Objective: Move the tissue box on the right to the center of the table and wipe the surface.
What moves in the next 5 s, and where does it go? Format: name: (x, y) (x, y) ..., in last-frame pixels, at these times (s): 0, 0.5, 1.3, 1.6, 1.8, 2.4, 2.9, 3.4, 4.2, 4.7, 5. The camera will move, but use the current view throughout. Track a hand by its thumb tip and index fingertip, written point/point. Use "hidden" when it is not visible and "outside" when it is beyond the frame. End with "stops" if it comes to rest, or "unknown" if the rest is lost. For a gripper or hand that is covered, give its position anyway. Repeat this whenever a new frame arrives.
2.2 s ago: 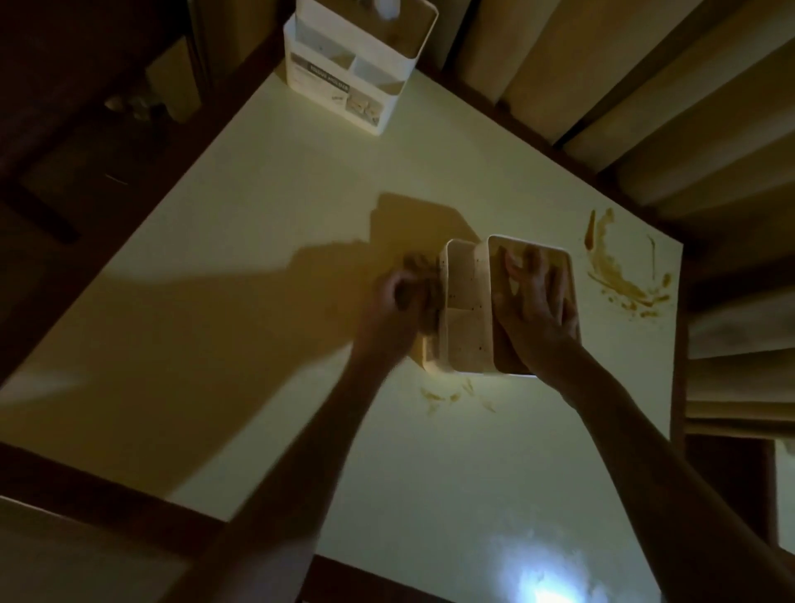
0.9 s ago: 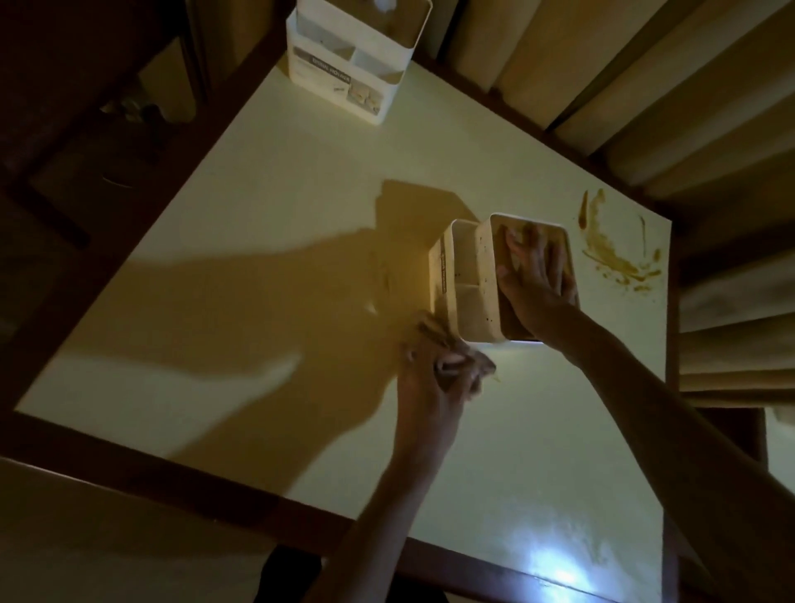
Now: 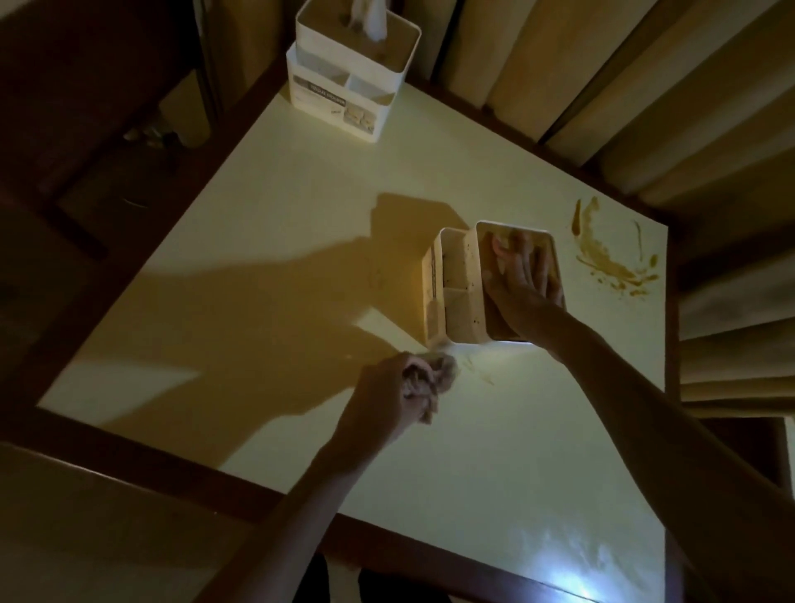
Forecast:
brown wiping cloth: (430, 379) (451, 257) (450, 262) (459, 240) (457, 257) (459, 278) (457, 311) (457, 308) (461, 325) (363, 283) (351, 295)
left hand: (424, 390)/(427, 373) (448, 256)/(454, 241) (449, 265)/(449, 232) (457, 235)/(456, 215) (461, 265)/(471, 256) (466, 275)/(462, 257) (470, 312)/(464, 306) (471, 295)/(458, 313) (474, 316)/(477, 307) (360, 244)/(354, 245) (359, 266)/(348, 267)
right hand: (484, 266)/(497, 228) (495, 274)/(496, 230) (484, 281)/(492, 230) (489, 279)/(498, 231) (497, 282)/(499, 230) (504, 263)/(500, 228) (503, 265)/(503, 232) (499, 272)/(491, 242) (503, 270)/(492, 238) (475, 282)/(499, 229) (466, 314)/(506, 232)

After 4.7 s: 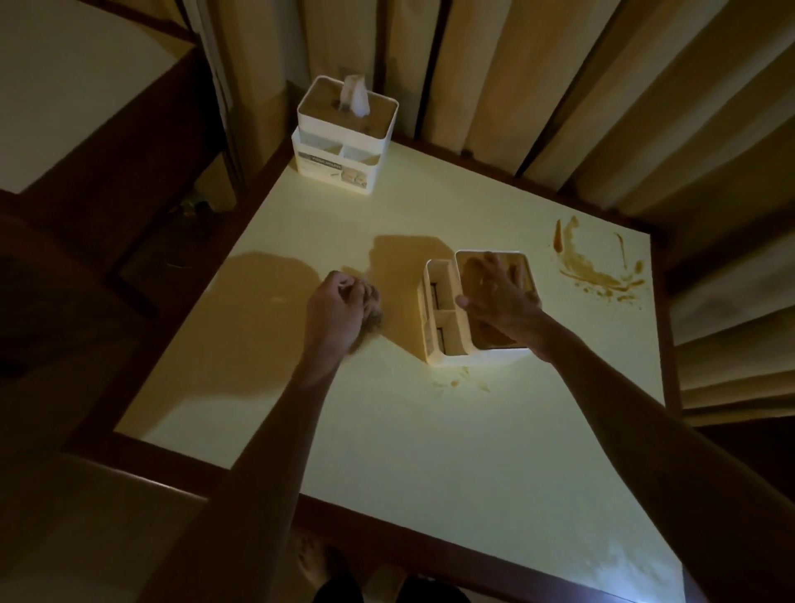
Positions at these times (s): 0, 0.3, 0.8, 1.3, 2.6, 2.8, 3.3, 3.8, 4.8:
white tissue box with wooden lid: (477, 308) (479, 309) (504, 323) (521, 327) (511, 333) (510, 332) (524, 293) stops
brown wiping cloth: (366, 312) (358, 323) (336, 330) (336, 330) (336, 330) (336, 330) (336, 330) (351, 328) (498, 293)
left hand: (358, 280)/(354, 281) (360, 297)/(351, 299) (413, 301)/(409, 266) (472, 331)/(484, 281) (465, 389)/(459, 354) (468, 373)/(454, 340) (485, 284)/(465, 269) (372, 326)/(357, 326) (505, 309)/(507, 306)
right hand: (454, 301)/(475, 255) (454, 329)/(481, 256) (512, 349)/(484, 283) (530, 357)/(556, 293) (516, 402)/(532, 356) (527, 384)/(537, 351) (551, 314)/(579, 281) (552, 303)/(573, 286) (560, 304)/(542, 268)

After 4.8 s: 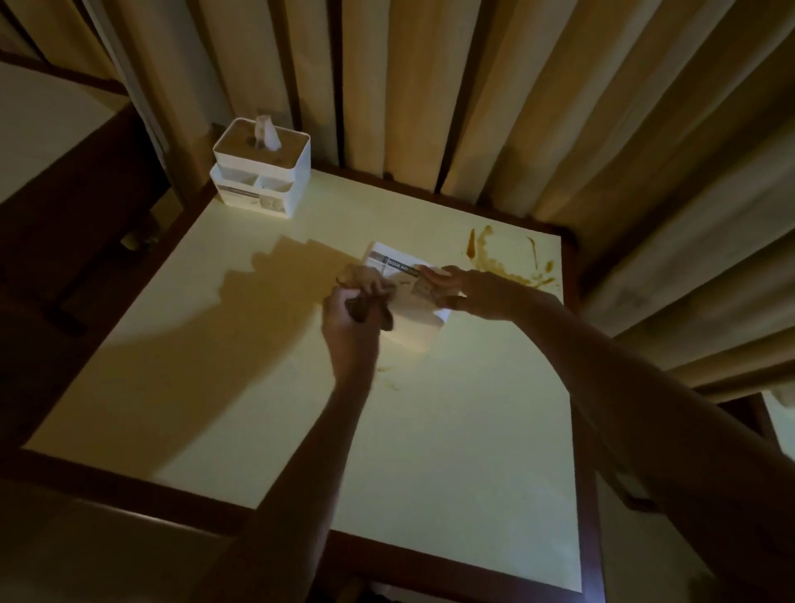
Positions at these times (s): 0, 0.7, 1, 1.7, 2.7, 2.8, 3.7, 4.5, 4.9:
white tissue box with wooden lid: (405, 295) (404, 291) (398, 292) (396, 291) (399, 293) (396, 307) (385, 341) stops
brown wiping cloth: (368, 293) (352, 294) (428, 341) (429, 361) (246, 340) stops
left hand: (379, 308)/(376, 304) (368, 299)/(357, 298) (439, 356)/(429, 349) (434, 364)/(427, 362) (358, 287)/(352, 270) (351, 311)/(341, 290) (320, 345)/(326, 316) (344, 332)/(344, 313) (345, 331)/(343, 321)
right hand: (437, 301)/(424, 270) (436, 304)/(421, 271) (437, 304)/(420, 270) (436, 302)/(419, 271) (428, 315)/(448, 296) (428, 329)/(447, 307) (419, 334)/(426, 328) (379, 318)/(395, 323) (413, 293)/(411, 298)

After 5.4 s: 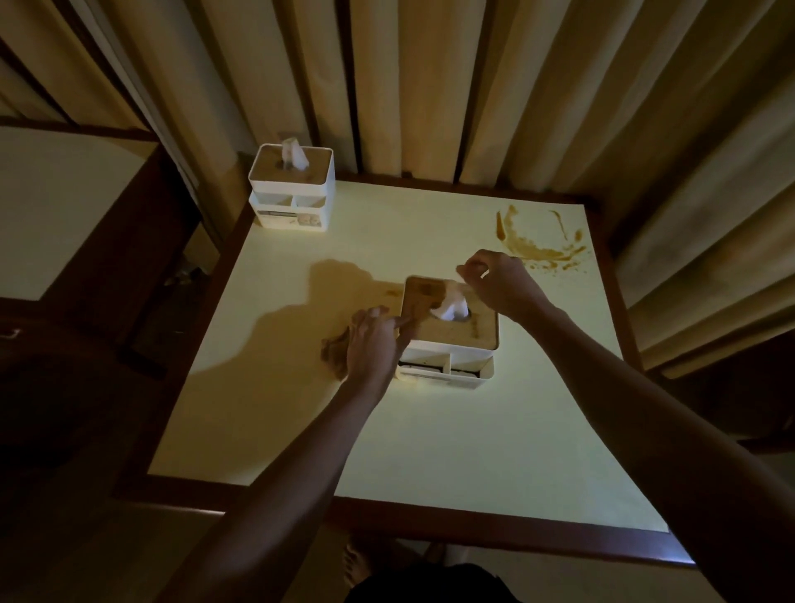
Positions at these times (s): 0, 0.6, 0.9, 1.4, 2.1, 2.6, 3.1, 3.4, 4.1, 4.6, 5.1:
white tissue box with wooden lid: (448, 331) (448, 332) (446, 328) (439, 318) (442, 309) stops
brown wiping cloth: (337, 353) (337, 353) (337, 353) (365, 340) (458, 332) (690, 278) (574, 237) (560, 241) (631, 233) (574, 227) (595, 214)
left hand: (413, 324)/(405, 318) (408, 344)/(382, 317) (407, 338)/(394, 319) (362, 362)/(358, 331) (424, 325)/(416, 308) (597, 280)/(582, 277) (523, 259)/(516, 252) (516, 280)/(515, 260) (578, 266)/(577, 247) (536, 255)/(526, 236) (553, 242)/(562, 219)
right hand: (460, 265)/(465, 269) (492, 320)/(506, 304) (485, 326)/(494, 312) (484, 315)/(486, 289) (517, 321)/(512, 299) (634, 313)/(638, 285) (596, 300)/(614, 278) (602, 300)/(618, 279) (622, 310)/(628, 289) (612, 310)/(621, 286) (611, 306)/(616, 285)

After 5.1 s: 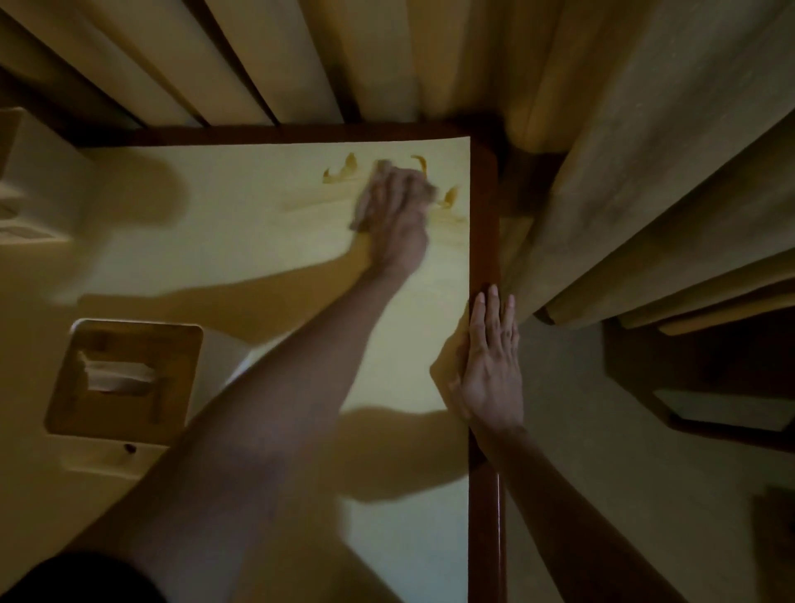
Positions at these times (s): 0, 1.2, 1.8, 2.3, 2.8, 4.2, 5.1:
white tissue box with wooden lid: (134, 393) (134, 393) (134, 393) (134, 393) (134, 393) (134, 393) (143, 367)
brown wiping cloth: (391, 196) (462, 174) (291, 188) (296, 224) (353, 247) (347, 439) (347, 439)
left hand: (406, 217)/(420, 173) (493, 198)/(498, 172) (325, 187)/(310, 157) (322, 223)/(311, 201) (397, 259)/(385, 226) (244, 486)/(258, 446) (91, 422)/(82, 379)
right hand: (465, 337)/(484, 294) (464, 337)/(483, 294) (479, 337)/(504, 294) (487, 334)/(509, 298) (489, 334)/(512, 300) (378, 401)/(359, 362) (172, 418)/(192, 330)

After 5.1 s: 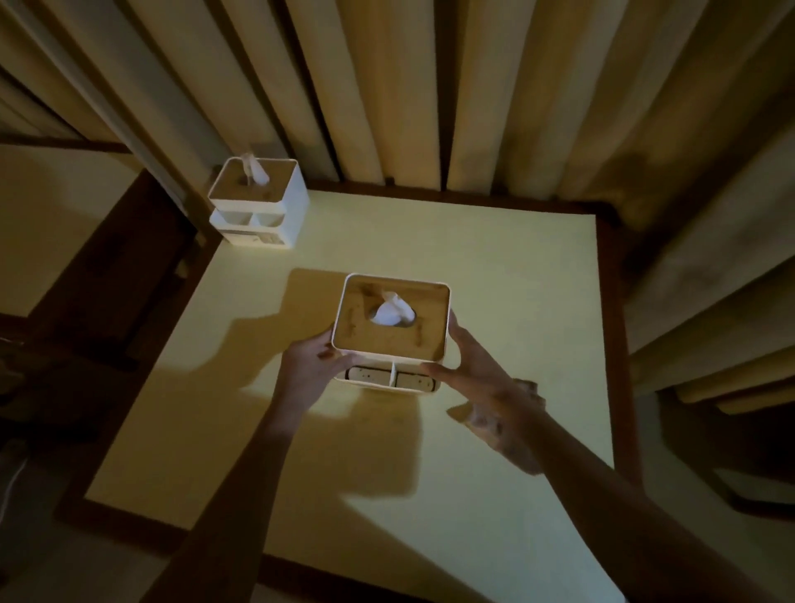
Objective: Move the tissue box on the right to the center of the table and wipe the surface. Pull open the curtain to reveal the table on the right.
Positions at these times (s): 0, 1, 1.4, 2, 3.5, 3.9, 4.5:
white tissue box with wooden lid: (391, 331) (537, 236) (533, 229) stops
brown wiping cloth: (507, 429) (507, 429) (507, 429) (507, 429) outside outside outside
left hand: (362, 360)/(357, 331) (515, 244)/(506, 229) (513, 235)/(504, 224) (504, 357)/(500, 334) outside outside outside
right hand: (420, 365)/(436, 308) (562, 245)/(571, 213) (558, 236)/(569, 204) (572, 327)/(586, 290) outside outside outside

